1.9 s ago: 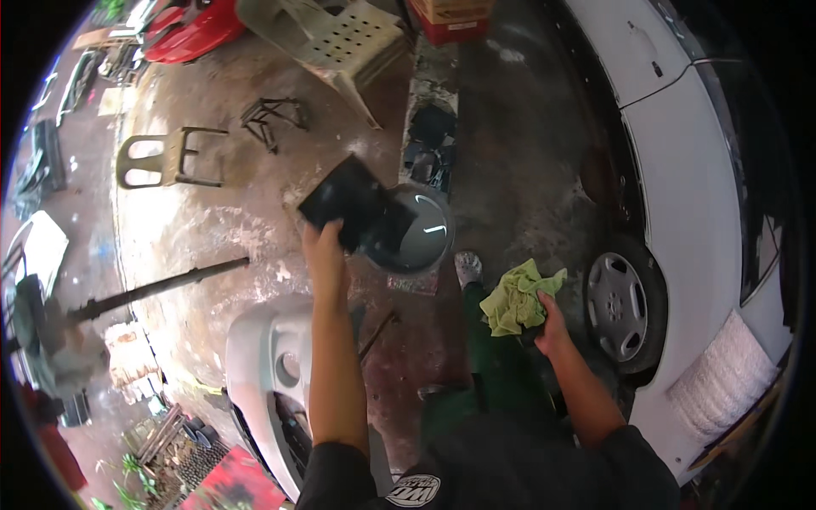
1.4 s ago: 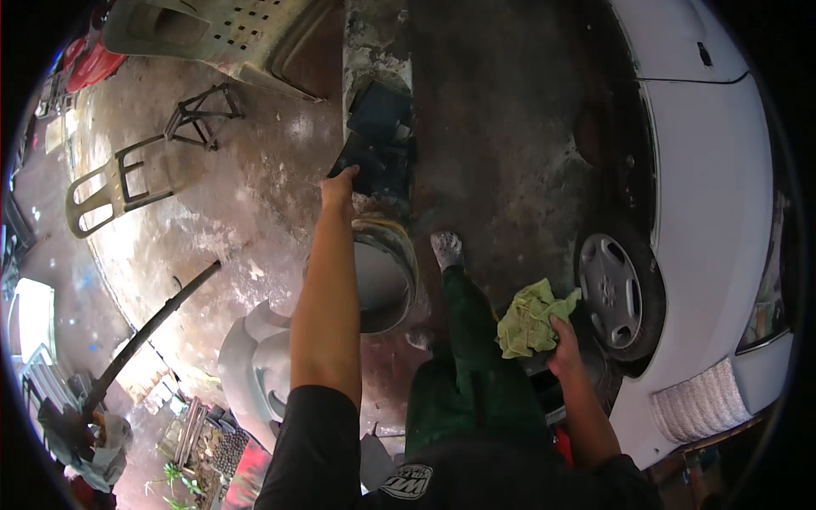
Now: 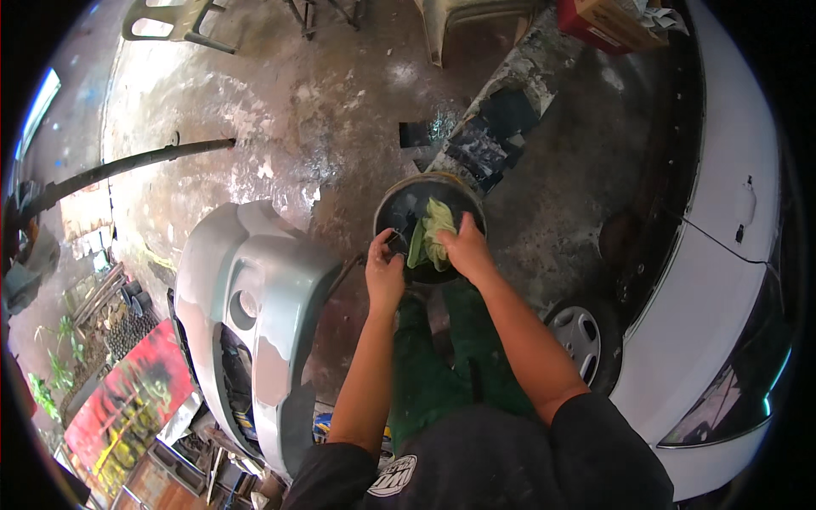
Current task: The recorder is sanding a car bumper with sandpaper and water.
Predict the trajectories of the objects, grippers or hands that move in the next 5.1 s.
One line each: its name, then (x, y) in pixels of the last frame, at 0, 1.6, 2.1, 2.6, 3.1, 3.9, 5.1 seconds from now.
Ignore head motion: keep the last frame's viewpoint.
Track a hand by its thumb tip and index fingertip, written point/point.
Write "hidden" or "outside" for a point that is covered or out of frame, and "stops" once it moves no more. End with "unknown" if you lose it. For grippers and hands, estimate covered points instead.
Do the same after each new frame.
yellow-green cloth: (433, 233) hidden hidden hidden hidden (404, 271) (404, 271)
folded black sandpaper with olive backing: hidden (442, 226) (362, 283) (297, 330) (272, 368) (275, 384) (282, 379)
left hand: (395, 258)/(382, 231) (436, 229)/(430, 220) (431, 206)/(434, 213) (311, 360)/(298, 351) (302, 408)/(268, 392) (301, 406)/(266, 391) (302, 406)/(258, 394)
right hand: (440, 232)/(459, 217) (460, 249)/(456, 216) (442, 204)/(448, 194) (314, 343)/(300, 330) (283, 373)/(273, 363) (285, 382)/(273, 376) (292, 392)/(284, 393)

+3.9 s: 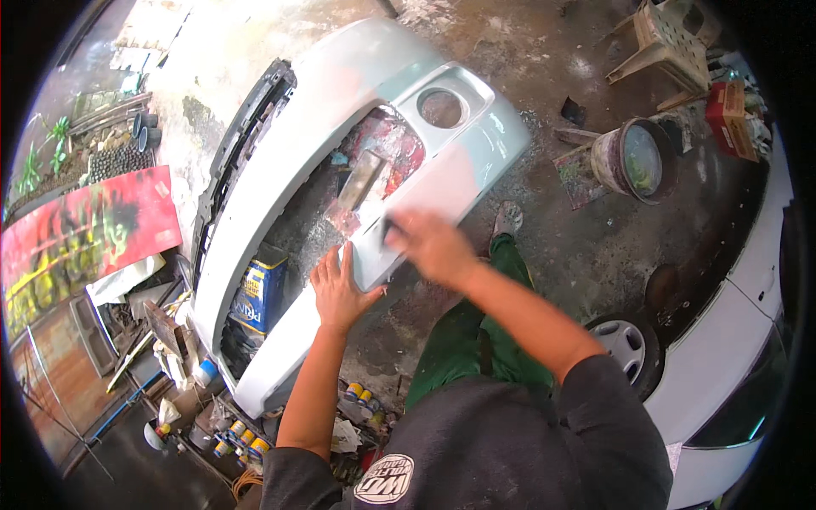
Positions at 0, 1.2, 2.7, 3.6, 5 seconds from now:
folded black sandpaper with olive backing: (391, 231) (405, 228) (403, 202) (463, 202) hidden
left hand: (381, 290)/(346, 243) (389, 289)/(336, 240) (382, 290)/(341, 243) (380, 286)/(339, 240) (369, 150)/(346, 122)
right hand: (412, 233)/(398, 217) (408, 255)/(390, 252) (417, 207)/(414, 186) (461, 217)/(475, 197) (632, 182)/(628, 184)

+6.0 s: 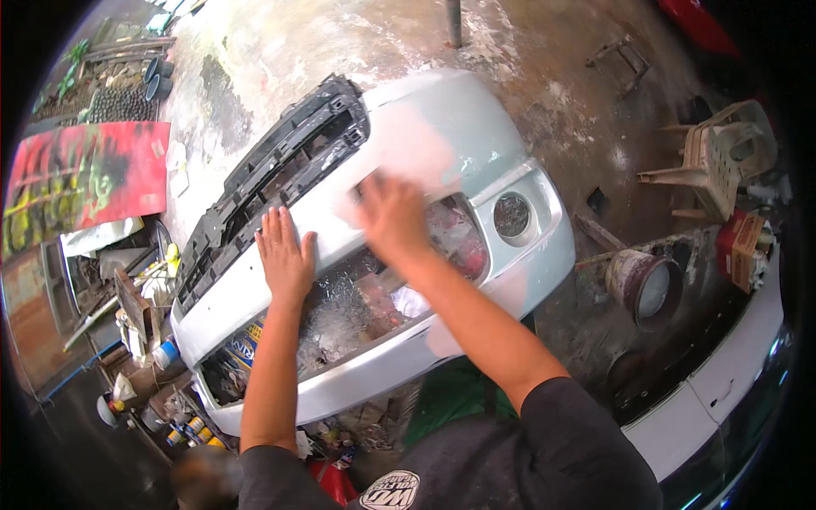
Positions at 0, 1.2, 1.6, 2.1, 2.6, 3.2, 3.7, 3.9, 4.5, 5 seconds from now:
folded black sandpaper with olive backing: (367, 189) (330, 151) (303, 208) (367, 175) (394, 98) (452, 179) (438, 125) (399, 146) (553, 229) (566, 359)
left hand: (307, 236)/(279, 212) (304, 223)/(281, 205) (289, 232)/(271, 212) (315, 228)/(295, 205) (311, 233)/(293, 210) (300, 243)/(284, 219) (302, 240)/(285, 216) (300, 241)/(280, 215) (409, 137)/(382, 103) (439, 193)/(419, 153)
right hand: (370, 207)/(376, 181) (333, 184)/(319, 170) (329, 226)/(311, 216) (385, 170)/(360, 159) (408, 126)/(394, 110) (457, 181)/(440, 167) (455, 140)/(443, 129) (407, 168)/(399, 153) (553, 253)/(555, 230) (564, 366)/(572, 354)

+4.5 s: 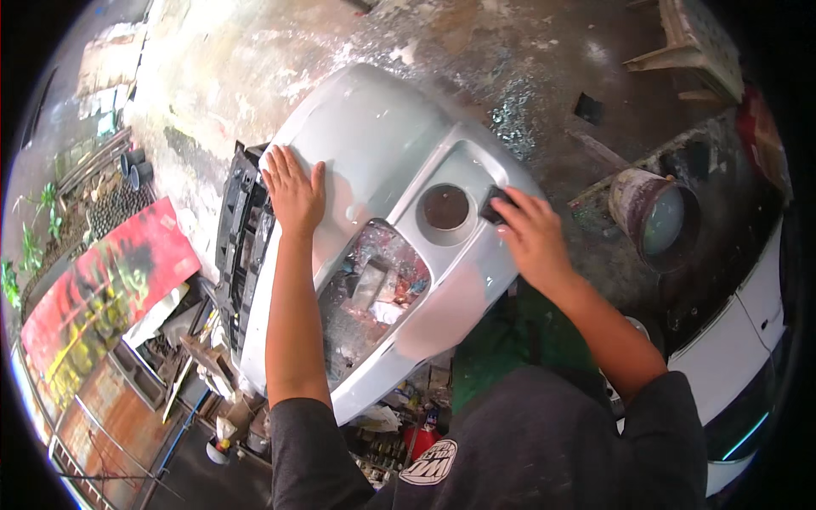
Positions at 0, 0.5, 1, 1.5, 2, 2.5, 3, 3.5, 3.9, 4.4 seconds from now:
black square sandpaper sheet: (588, 108) (588, 108) (588, 108) (588, 108) (588, 108) (588, 108) (588, 108) (600, 111) (688, 137) (655, 150)
folded black sandpaper with olive backing: (498, 205) (581, 316) (581, 348) (618, 350) (680, 259) (698, 152) (703, 156) (702, 157) (704, 166) (650, 195)
left hand: (323, 167)/(285, 150) (372, 207)/(338, 179) (327, 285)/(299, 264) (303, 304)/(278, 301) (612, 297)/(612, 271) (596, 133)/(587, 121) (571, 130)/(565, 118) (594, 117)/(589, 109) (669, 133)/(671, 121) (632, 140)/(632, 120)
right hand: (505, 234)/(500, 206) (580, 321)/(588, 306) (578, 350)/(584, 340) (614, 351)/(623, 344) (677, 259)/(678, 254) (690, 154)/(699, 149) (696, 160)/(704, 156) (693, 158)/(701, 155) (698, 168)/(706, 167) (652, 197)/(651, 201)

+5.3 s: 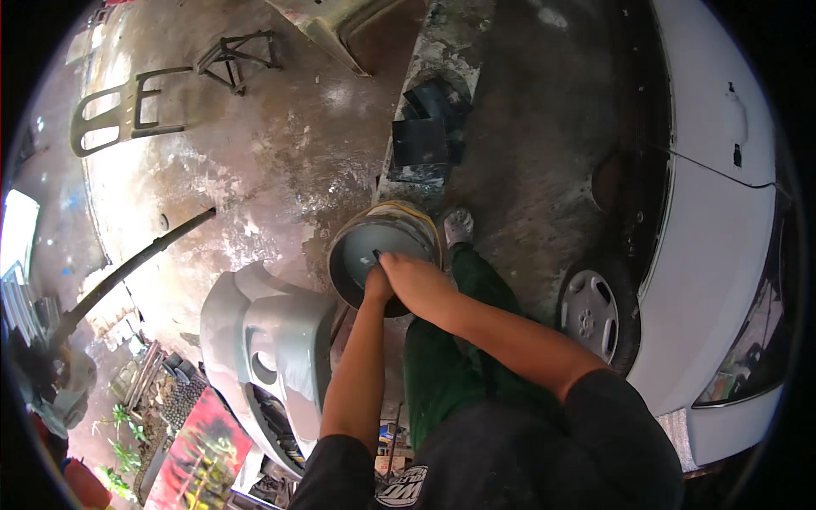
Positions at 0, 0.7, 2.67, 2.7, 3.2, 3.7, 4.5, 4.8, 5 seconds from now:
folded black sandpaper with olive backing: (379, 256) (399, 263) (414, 243) (414, 243) (414, 243) (424, 248) (414, 268) stops
small dark sanding block: hidden hidden (477, 156) (479, 156) (508, 199) (460, 235) (464, 258) stops
left hand: (396, 271)/(394, 265) (388, 260)/(398, 251) (411, 278)/(405, 271) (409, 279)/(403, 272) (423, 269)/(410, 252) (406, 258)/(421, 260) (375, 261)/(392, 254) (368, 259)/(389, 250) (368, 259)/(393, 249)
right hand: (392, 273)/(389, 266) (413, 279)/(426, 270) (470, 154)/(478, 152) (469, 157)/(477, 154) (507, 194)/(503, 181) (452, 236)/(452, 251) (463, 278)/(455, 275) (468, 279)/(457, 276) (470, 278)/(462, 275)

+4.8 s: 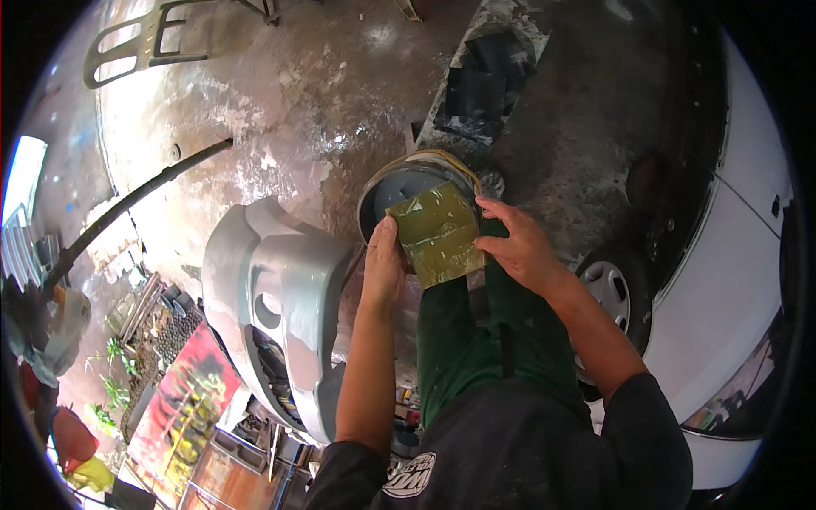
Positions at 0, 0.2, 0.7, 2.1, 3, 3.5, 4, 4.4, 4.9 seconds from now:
folded black sandpaper with olive backing: (436, 235) (439, 236) (439, 235) hidden (298, 330) (287, 316) (286, 274) (311, 282) (324, 297)
left hand: (385, 217)/(408, 209) (386, 217)/(413, 208) (384, 221)/(412, 210) (424, 232)/(426, 226) (303, 365)/(298, 362) (300, 365)/(305, 365) (299, 360)/(305, 361) (300, 355)/(305, 353) (294, 356)/(298, 348)
right hand: (493, 250)/(482, 246) (495, 250)/(488, 245) (497, 249)/(498, 243) (411, 203)/(414, 198) (312, 340)/(301, 319) (303, 325)/(291, 302) (294, 300)/(291, 276) (312, 294)/(316, 271) (313, 304)/(328, 284)

